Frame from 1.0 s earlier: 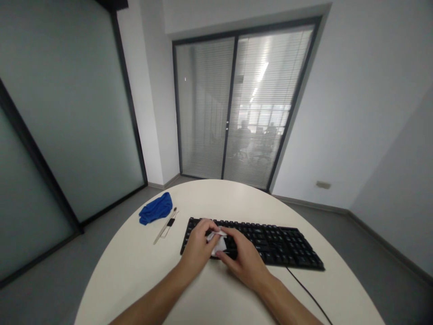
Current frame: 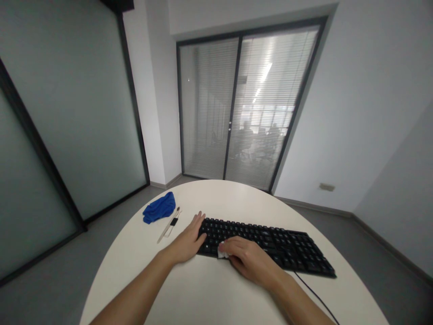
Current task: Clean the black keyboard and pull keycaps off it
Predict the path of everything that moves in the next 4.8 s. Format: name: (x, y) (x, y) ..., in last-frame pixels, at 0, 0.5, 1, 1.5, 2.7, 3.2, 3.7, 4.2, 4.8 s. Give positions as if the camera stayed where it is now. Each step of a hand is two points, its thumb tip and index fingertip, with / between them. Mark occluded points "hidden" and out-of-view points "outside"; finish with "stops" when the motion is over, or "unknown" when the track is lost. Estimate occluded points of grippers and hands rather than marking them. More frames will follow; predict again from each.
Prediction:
small white cleaning wipe: (223, 251) (213, 245) (198, 251) (211, 250) (227, 232) (221, 235) (222, 236) (233, 231) (226, 230)
left hand: (204, 234)/(205, 215) (198, 229)/(203, 217) (201, 232)/(207, 220) (201, 234)/(207, 220) (202, 229)/(204, 218) (207, 237)/(206, 217) (206, 237)/(206, 216) (206, 238)/(218, 226) (208, 239)/(219, 232)
right hand: (234, 257)/(217, 252) (226, 254)/(212, 250) (216, 263)/(198, 253) (224, 262)/(208, 256) (234, 238)/(225, 228) (232, 245)/(221, 238) (230, 244)/(219, 234) (241, 238)/(229, 228) (238, 241)/(225, 229)

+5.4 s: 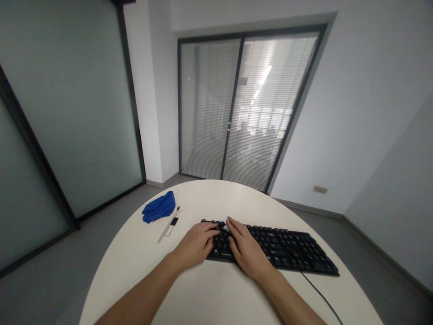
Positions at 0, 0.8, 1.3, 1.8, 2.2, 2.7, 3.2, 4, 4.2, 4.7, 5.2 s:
small white cleaning wipe: (227, 229) (232, 230) (238, 231) (233, 232) (226, 238) (233, 244) (232, 245) (222, 251) (224, 252) (228, 253) (232, 243)
left hand: (210, 240)/(222, 234) (221, 268)/(225, 238) (219, 273)/(224, 239) (217, 269)/(224, 237) (215, 263)/(223, 235) (215, 263)/(222, 233) stops
right hand: (232, 238)/(224, 222) (240, 236)/(229, 228) (246, 236)/(235, 227) (243, 245)/(226, 236) (237, 247)/(221, 233) (244, 248)/(231, 245) (242, 251)/(228, 248) (229, 258)/(217, 257) (233, 256)/(222, 260) (236, 255)/(223, 254) (239, 242)/(228, 238)

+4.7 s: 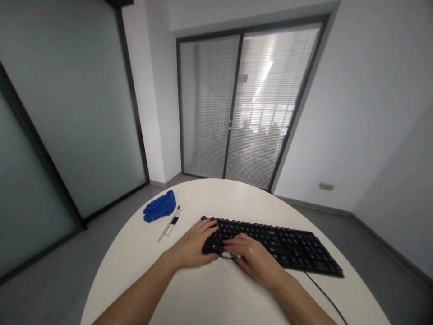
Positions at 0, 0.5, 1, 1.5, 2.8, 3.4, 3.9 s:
small white cleaning wipe: (227, 253) (231, 243) (228, 241) (229, 244) (234, 231) (231, 234) (229, 235)
right hand: (236, 255)/(222, 254) (239, 241)/(227, 237) (229, 253)/(221, 249) (238, 249)/(226, 248) (237, 240)/(228, 235) (235, 239)/(226, 235) (233, 241)/(225, 240)

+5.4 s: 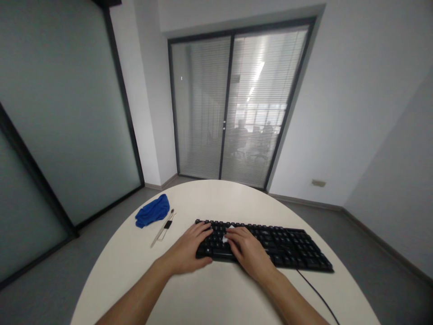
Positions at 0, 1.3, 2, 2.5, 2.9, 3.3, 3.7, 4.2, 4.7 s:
small white cleaning wipe: (228, 234) (222, 237) (224, 239) (227, 241) (230, 240) (229, 239) (228, 240) (224, 241) (222, 246)
right hand: (232, 241)/(224, 239) (227, 246)/(218, 243) (227, 246)/(219, 245) (232, 248)/(225, 250) (236, 249)/(228, 250) (233, 246)/(225, 246) (233, 246)/(225, 246) (229, 248)/(220, 248) (229, 255)/(217, 254)

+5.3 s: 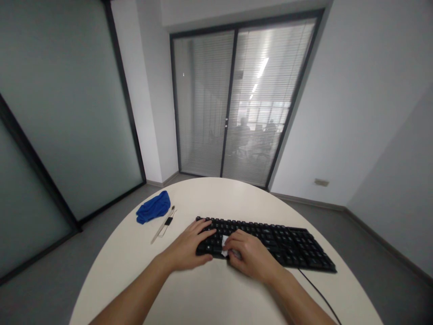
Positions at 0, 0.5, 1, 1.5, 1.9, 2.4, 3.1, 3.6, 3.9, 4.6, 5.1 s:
small white cleaning wipe: (225, 245) (229, 239) (237, 242) (234, 234) (231, 230) (237, 232) (234, 229) (228, 226) (231, 224) (239, 224) (239, 227)
right hand: (233, 251)/(223, 251) (236, 248)/(225, 247) (245, 248)/(236, 250) (239, 243)/(230, 242) (236, 237)/(226, 232) (240, 238)/(235, 240) (238, 236)/(230, 232) (233, 230)/(225, 223) (238, 228)/(231, 221) (246, 227)/(236, 220) (246, 231)/(235, 223)

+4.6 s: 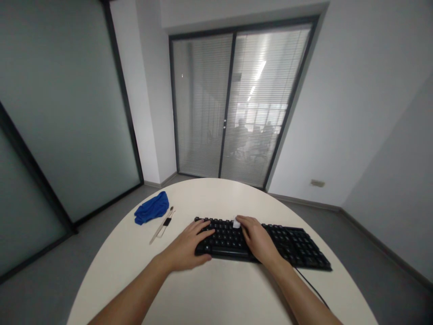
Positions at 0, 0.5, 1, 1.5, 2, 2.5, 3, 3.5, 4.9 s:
small white cleaning wipe: (237, 224) (237, 228) (232, 227) (231, 232) (221, 244) (235, 234) (236, 232) (236, 239) (224, 242)
right hand: (244, 227)/(234, 220) (244, 231)/(234, 223) (239, 231)/(230, 222) (237, 235)/(228, 230) (229, 247)/(220, 246) (241, 233)/(231, 229) (242, 236)/(234, 234) (243, 244)/(236, 246) (229, 248)/(221, 249)

